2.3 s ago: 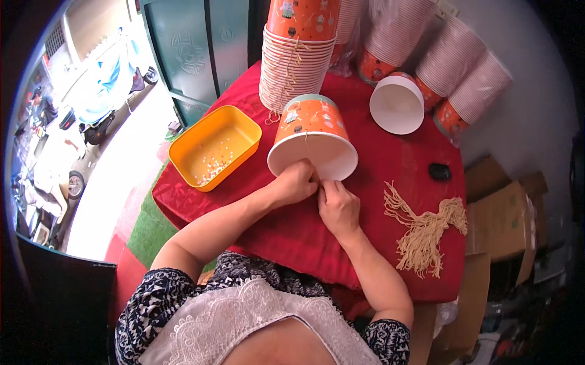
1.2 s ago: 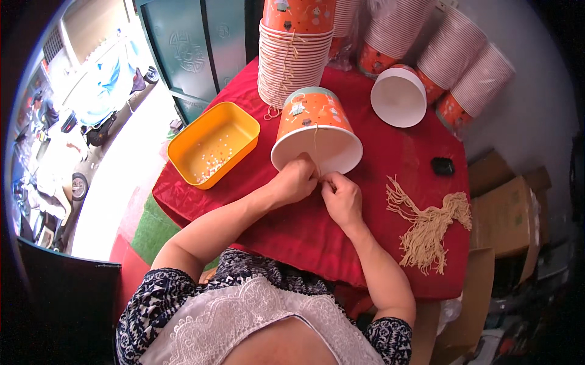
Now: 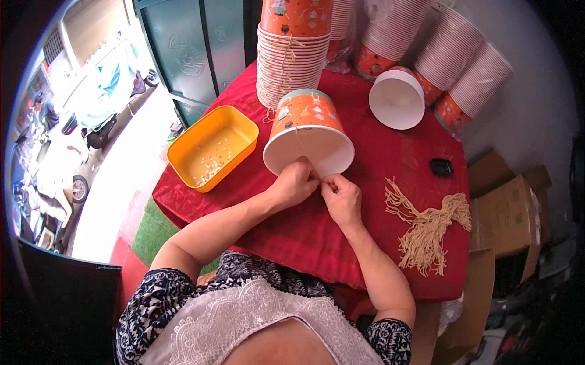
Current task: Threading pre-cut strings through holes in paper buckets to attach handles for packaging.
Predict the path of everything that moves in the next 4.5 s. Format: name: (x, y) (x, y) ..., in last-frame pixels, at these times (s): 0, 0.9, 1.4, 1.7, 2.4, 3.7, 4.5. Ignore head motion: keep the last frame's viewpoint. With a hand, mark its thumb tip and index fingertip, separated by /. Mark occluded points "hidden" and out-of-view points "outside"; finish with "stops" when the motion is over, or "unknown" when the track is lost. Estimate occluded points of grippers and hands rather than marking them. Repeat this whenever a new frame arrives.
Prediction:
beige string: (303, 149) (299, 149) (296, 146) (299, 148) (295, 147) (295, 148) (301, 177)
right hand: (324, 183)/(324, 182) (321, 185)/(323, 184) (323, 182)/(323, 180) (322, 183)/(323, 182) (338, 182)/(335, 178) (325, 190)/(325, 188) (303, 230)/(292, 218)

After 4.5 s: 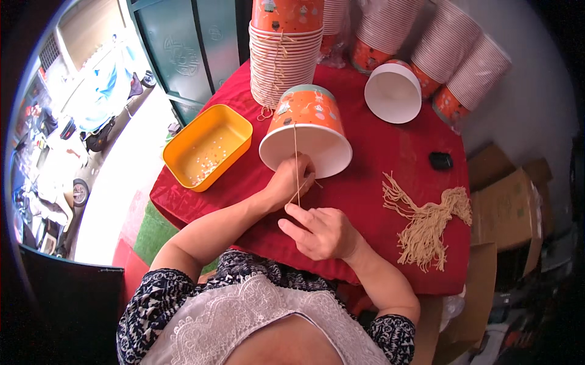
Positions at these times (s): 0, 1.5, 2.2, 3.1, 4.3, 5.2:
beige string: (297, 173) (297, 146) (296, 146) (295, 144) (293, 142) (326, 145)
right hand: (301, 228)/(289, 216) (337, 183)/(344, 186) (323, 190)/(324, 182) (321, 189)/(324, 180) (322, 187)/(322, 182) (340, 164)/(341, 164)

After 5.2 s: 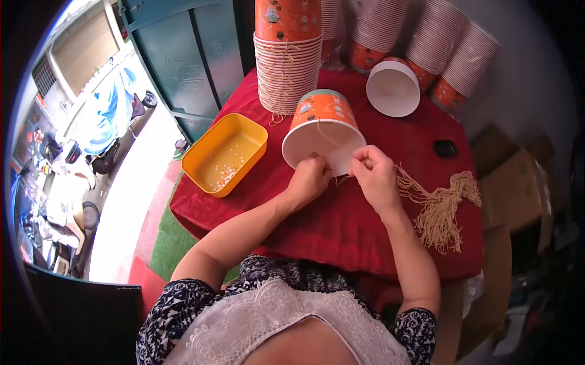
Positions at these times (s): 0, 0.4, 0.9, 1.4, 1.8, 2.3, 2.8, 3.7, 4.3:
beige string: (336, 143) (337, 156) (322, 149) (333, 154) (338, 155) (333, 157) (332, 157) (338, 156) (341, 155)
right hand: (352, 159)/(352, 159) (351, 186)/(350, 182) (336, 187)/(341, 183) (336, 179)/(340, 177) (337, 174)/(342, 176) (333, 177)/(337, 177) (333, 179)/(334, 175) (334, 176)/(334, 174) (335, 174)/(334, 174)

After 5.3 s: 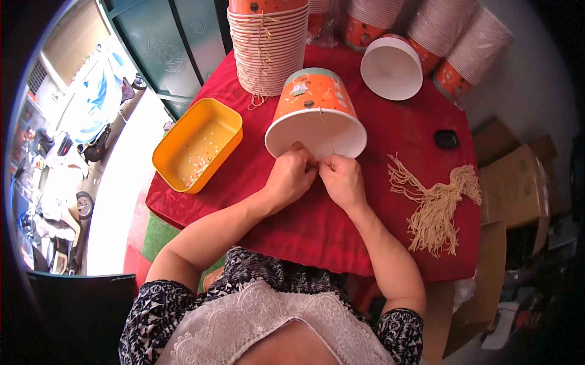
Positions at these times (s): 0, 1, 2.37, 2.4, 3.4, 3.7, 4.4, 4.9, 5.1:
orange patterned paper bucket: (315, 113) (306, 113) (314, 115) (318, 112) (285, 83) (160, 41) outside (313, 46) (281, 37)
beige string: (330, 144) (320, 146) (307, 164) (308, 163) (310, 182) hidden hidden hidden hidden
left hand: (311, 170)/(312, 163) (307, 170)/(306, 166) (311, 173)/(312, 171) (309, 174)/(311, 171) (249, 87)/(265, 77) (163, 49)/(129, 53) outside/(193, 0) (313, 57)/(253, 23) (299, 66)/(206, 31)
right hand: (321, 163)/(322, 166) (330, 178)/(336, 179) (346, 148)/(342, 173) (349, 147)/(344, 169) (381, 144)/(374, 129) (375, 145)/(366, 137) (352, 136)/(342, 118) (310, 121)/(310, 131) (302, 117)/(302, 131)

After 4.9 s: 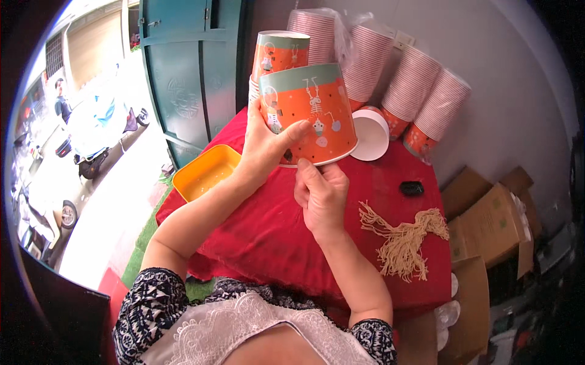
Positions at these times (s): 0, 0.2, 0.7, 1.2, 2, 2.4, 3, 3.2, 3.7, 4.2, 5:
orange patterned paper bucket: (308, 116) (291, 108) (208, 64) (217, 26) (284, 26) (284, 43) (283, 54) (282, 55) (282, 53) (281, 57) (280, 61)
left hand: (308, 122)/(272, 95) (299, 127)/(244, 93) (219, 84)/(167, 64) (220, 28)/(193, 35) (288, 29)/(262, 17) (289, 46)/(261, 28) (289, 62)/(260, 37) (288, 64)/(259, 38) (289, 61)/(256, 36) (287, 67)/(252, 40) (324, 47)/(304, 43)
right hand: (303, 159)/(302, 166) (298, 157)/(297, 167) (307, 209)/(306, 211) (331, 209)/(330, 214) (330, 213)/(331, 216) (330, 214)/(330, 216) (325, 216)/(327, 218) (326, 215)/(327, 219) stops

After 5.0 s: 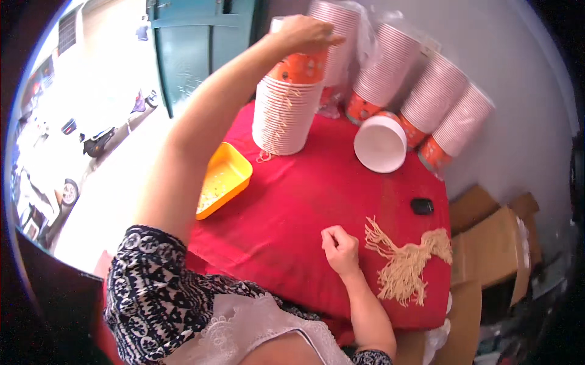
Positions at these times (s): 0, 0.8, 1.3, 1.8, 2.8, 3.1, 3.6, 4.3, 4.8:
orange patterned paper bucket: (380, 145) (380, 145) (380, 145) (380, 145) (379, 136) (379, 138) (377, 138) (340, 192) (324, 179)
left hand: (348, 46)/(327, 38) (348, 182)/(356, 155) (333, 203)/(339, 183) (324, 205)/(332, 184) (320, 205)/(324, 196) (320, 206)/(323, 199) (319, 202)/(323, 192) (310, 174)/(308, 140) (310, 191)/(287, 176)
right hand: (329, 232)/(328, 237) (303, 299)/(315, 288) (344, 352)/(362, 308) (355, 283)/(368, 261) (400, 139)/(407, 139) (403, 143)/(406, 143) (400, 147)/(403, 152) (382, 166)/(386, 163) (375, 173)/(370, 177)

